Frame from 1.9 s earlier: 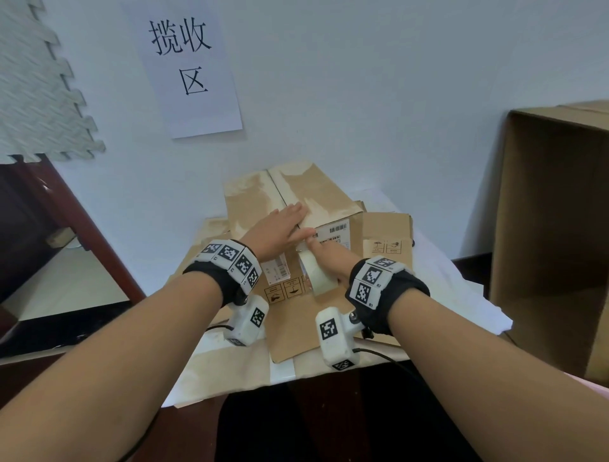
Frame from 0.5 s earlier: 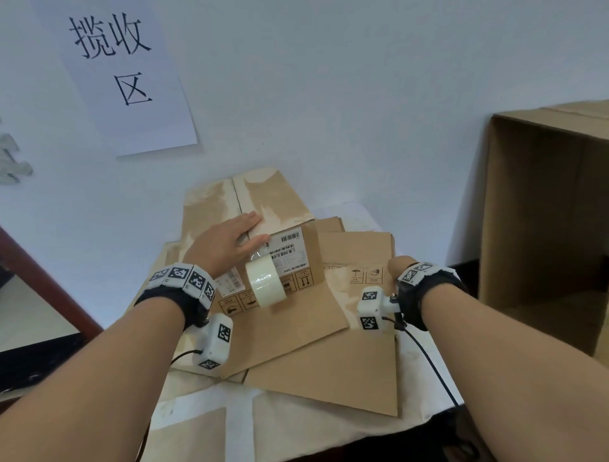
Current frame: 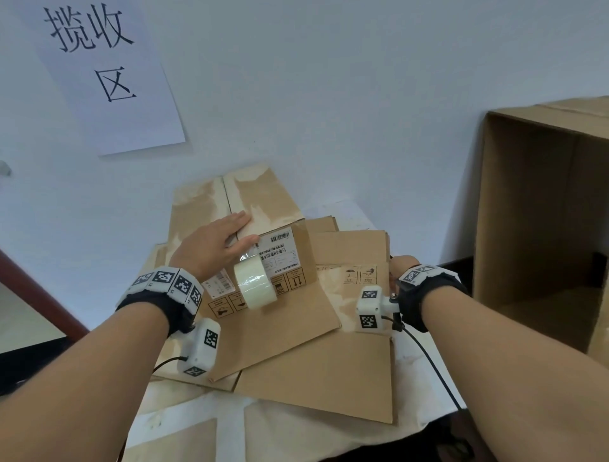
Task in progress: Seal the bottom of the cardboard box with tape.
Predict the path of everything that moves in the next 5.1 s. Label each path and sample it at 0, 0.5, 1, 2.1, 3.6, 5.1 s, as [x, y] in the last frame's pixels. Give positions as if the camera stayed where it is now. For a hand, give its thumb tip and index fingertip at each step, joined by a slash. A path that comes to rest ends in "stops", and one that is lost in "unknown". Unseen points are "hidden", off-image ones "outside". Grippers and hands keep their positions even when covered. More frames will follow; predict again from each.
roll of clear tape: [255, 283] [255, 283] [255, 283] [255, 283] [255, 283] [264, 300]
black-handled scissors: hidden hidden [394, 288] [397, 217] [268, 195] [255, 217]
left hand: [255, 235]/[249, 211] [256, 237]/[250, 212] [258, 236]/[252, 211] [269, 221]/[256, 184] [203, 223]/[220, 240] [254, 280]/[258, 289]
right hand: [385, 270]/[386, 277] [383, 274]/[386, 271] [405, 288]/[406, 291] [428, 237]/[422, 241] [240, 218]/[249, 203] [258, 240]/[266, 210]

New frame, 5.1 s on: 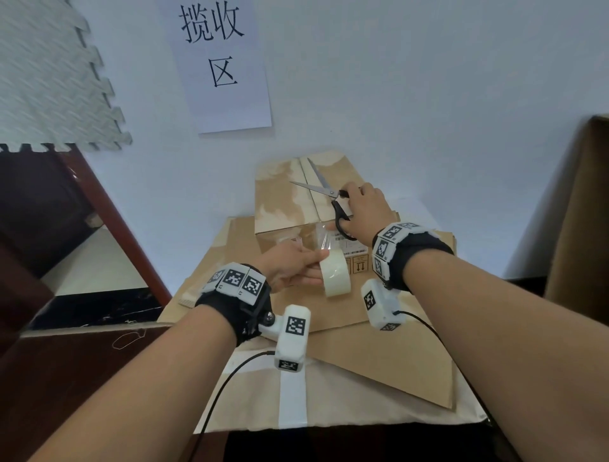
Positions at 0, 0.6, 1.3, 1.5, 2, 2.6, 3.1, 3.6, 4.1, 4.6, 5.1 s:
roll of clear tape: [335, 273] [326, 268] [331, 274] [331, 275] [332, 279] [331, 281] [331, 281] [331, 281] [321, 290] [335, 293] [373, 297]
black-handled scissors: [333, 198] [333, 199] [335, 198] [335, 198] [341, 197] [380, 246] [373, 258] [374, 259] [375, 269] [458, 296] [471, 330]
left hand: [328, 254]/[330, 263] [326, 241]/[329, 243] [329, 259]/[331, 251] [330, 259]/[333, 252] [330, 259]/[336, 255] [332, 253]/[335, 255] [330, 254]/[336, 255] [332, 255]/[337, 256] [328, 265]/[327, 267] [344, 267]/[348, 269] [374, 275]/[385, 272]
right hand: [334, 220]/[344, 193] [338, 221]/[344, 195] [339, 220]/[344, 194] [339, 218]/[344, 194] [334, 220]/[344, 193] [369, 261]/[379, 253] [364, 271]/[373, 261] [369, 276]/[381, 267] [365, 286]/[379, 276] [452, 298]/[457, 295] [463, 326]/[474, 333]

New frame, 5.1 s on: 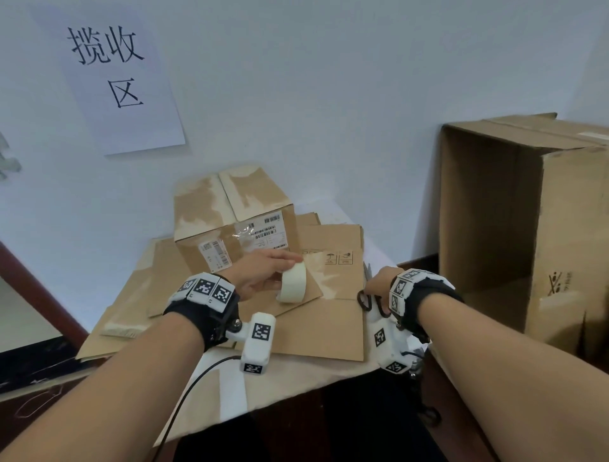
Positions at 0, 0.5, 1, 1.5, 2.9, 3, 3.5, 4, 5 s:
roll of clear tape: [292, 283] [328, 271] [390, 296] [420, 314] hidden hidden [421, 300] stops
left hand: [292, 265]/[302, 261] [313, 256]/[326, 247] [354, 288]/[368, 266] [377, 310]/[396, 301] [262, 256]/[275, 253] [238, 249]/[253, 246] [219, 226]/[235, 207] [224, 232]/[239, 213] [241, 219]/[248, 210]
right hand: [368, 294]/[377, 298] [335, 243]/[334, 250] [375, 259]/[365, 265] [400, 293]/[399, 289] [311, 240]/[309, 246] [292, 236]/[291, 241] [258, 227]/[257, 242] [251, 234]/[248, 237] [251, 238]/[253, 241]

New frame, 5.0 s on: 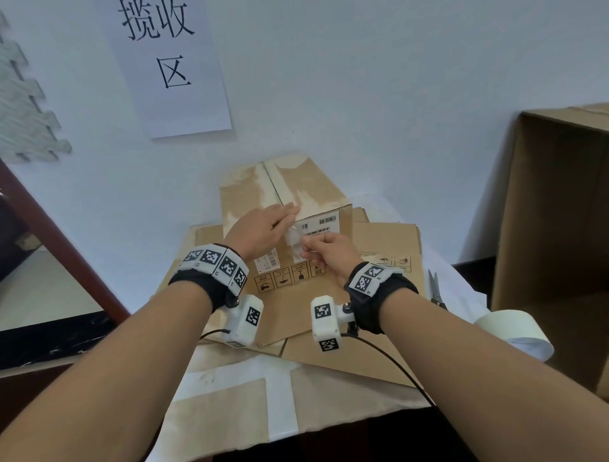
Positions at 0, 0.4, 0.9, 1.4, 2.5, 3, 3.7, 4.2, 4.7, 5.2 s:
small cardboard box: [285, 225] [285, 225] [285, 225] [285, 225] [279, 205] [275, 206] [263, 210] [251, 228] stops
left hand: [293, 216]/[300, 205] [298, 221]/[301, 206] [298, 231]/[299, 208] [292, 243]/[289, 200] [302, 245]/[308, 218] [257, 186]/[251, 159] [224, 145]/[192, 122] [240, 143]/[223, 131] [225, 139]/[217, 131] [226, 144]/[220, 134]
right hand: [303, 237]/[305, 241] [304, 238]/[306, 241] [322, 238]/[319, 242] [289, 224]/[299, 188] [319, 199]/[344, 176] [324, 206]/[350, 179] [334, 208]/[341, 181] [264, 145]/[271, 113] [272, 191]/[308, 166] [240, 149]/[267, 120]

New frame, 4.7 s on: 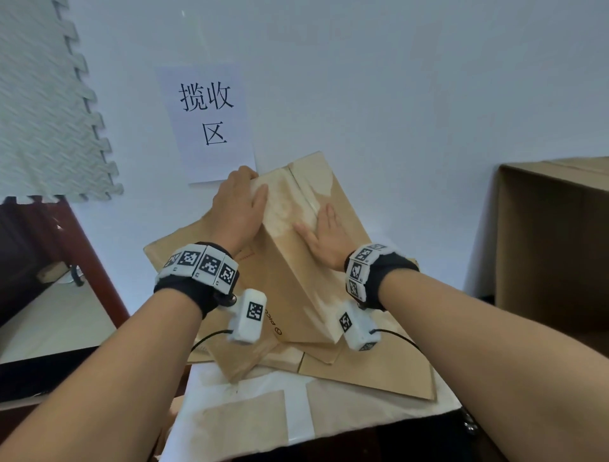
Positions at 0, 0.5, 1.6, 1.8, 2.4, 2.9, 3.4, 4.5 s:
small cardboard box: [281, 250] [282, 252] [284, 257] [288, 259] [285, 257] [285, 250] [275, 250] [266, 251]
left hand: [264, 186]/[257, 181] [265, 190]/[259, 183] [263, 189]/[258, 184] [269, 189]/[263, 183] [263, 188]/[257, 183] [248, 187]/[242, 184] [231, 191]/[224, 187] [210, 169]/[220, 159]
right hand: [295, 226]/[323, 207] [274, 193]/[293, 172] [293, 241]/[313, 216] [297, 244]/[318, 216] [313, 274]/[336, 247] [344, 283]/[351, 298] [338, 270]/[338, 279] [263, 187]/[279, 173]

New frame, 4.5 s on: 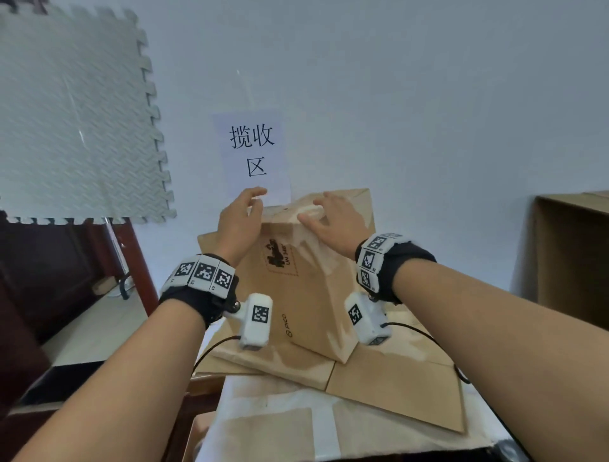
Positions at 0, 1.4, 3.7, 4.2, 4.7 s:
small cardboard box: [300, 271] [333, 274] hidden [294, 291] [295, 297]
left hand: [256, 199]/[265, 190] [299, 268]/[293, 261] [293, 252]/[308, 224] [276, 243]/[285, 221] [283, 237]/[280, 233]
right hand: [300, 215]/[313, 202] [345, 228]/[357, 215] unknown

